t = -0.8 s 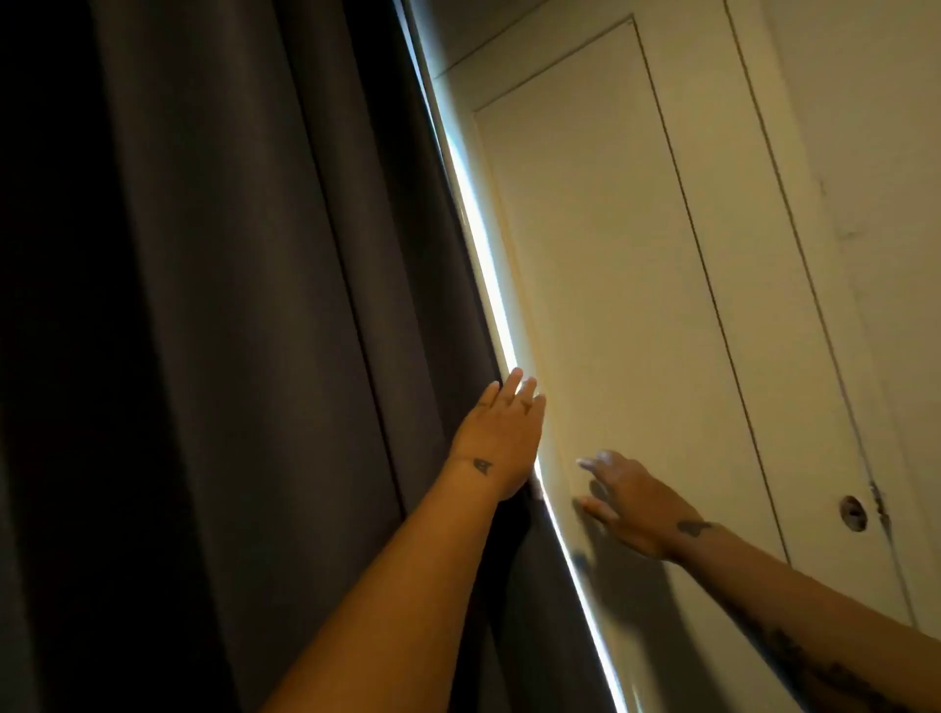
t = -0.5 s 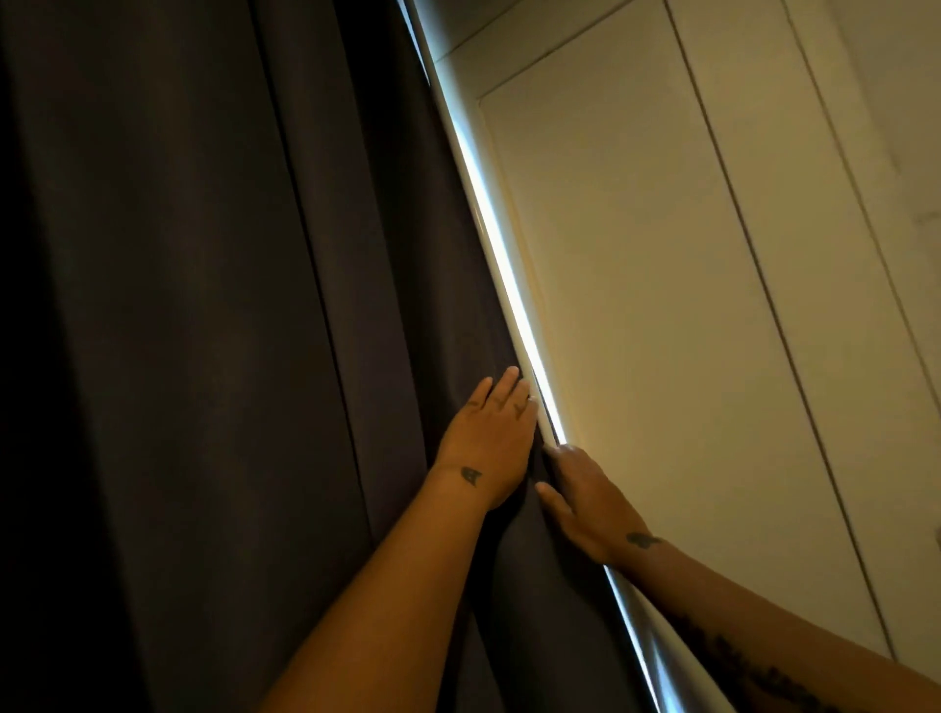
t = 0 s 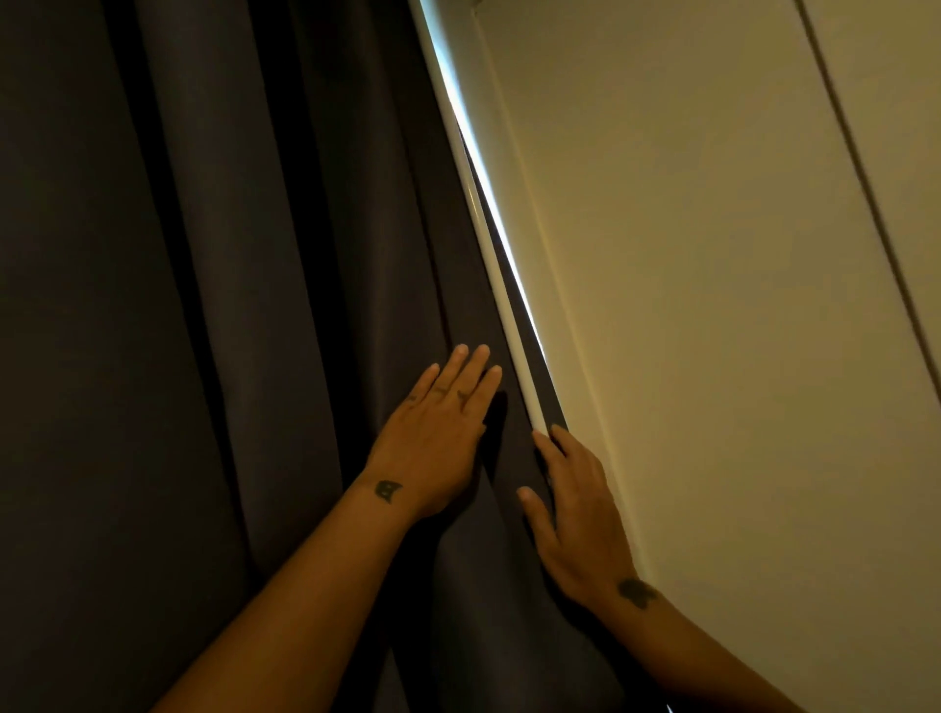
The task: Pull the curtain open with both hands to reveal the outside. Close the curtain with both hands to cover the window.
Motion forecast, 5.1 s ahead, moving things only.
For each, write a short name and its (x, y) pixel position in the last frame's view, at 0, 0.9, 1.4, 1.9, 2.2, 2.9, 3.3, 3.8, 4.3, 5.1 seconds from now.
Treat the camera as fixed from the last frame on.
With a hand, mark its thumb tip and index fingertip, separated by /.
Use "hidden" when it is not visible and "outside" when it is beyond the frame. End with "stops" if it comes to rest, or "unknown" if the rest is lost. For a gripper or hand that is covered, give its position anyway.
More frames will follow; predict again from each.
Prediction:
dark gray curtain: (279, 353) (284, 320) (237, 336) (134, 480) (39, 614) hidden hidden hidden hidden hidden
left hand: (489, 408)/(503, 344) (415, 415)/(417, 395) (439, 395)/(450, 343) (410, 465)/(386, 469) unknown
right hand: (523, 478)/(538, 428) (480, 469)/(490, 422) (437, 515)/(441, 460) (427, 651)/(417, 583) (459, 621)/(443, 554) unknown

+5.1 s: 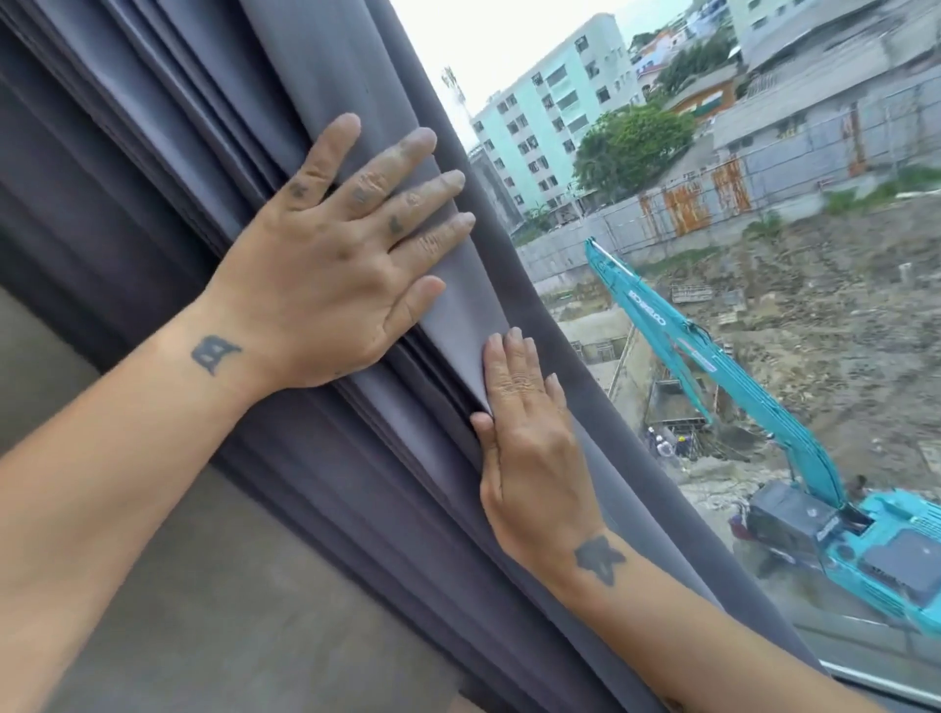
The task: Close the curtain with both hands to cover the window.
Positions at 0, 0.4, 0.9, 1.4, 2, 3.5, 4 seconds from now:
dark gray curtain: (368, 338) (306, 357) (235, 397) (209, 418) (196, 420) (159, 406) (146, 406)
left hand: (440, 264)/(454, 197) (353, 304)/(366, 252) (289, 348)/(296, 299) (242, 377)/(250, 333) (215, 388)/(221, 349) (186, 390)/(191, 359) (189, 397)/(194, 367)
right hand: (490, 385)/(495, 338) (388, 394)/(405, 360) (309, 409)/(336, 378) (269, 428)/(287, 396) (246, 428)/(257, 402) (211, 426)/(223, 412) (214, 438)/(218, 413)

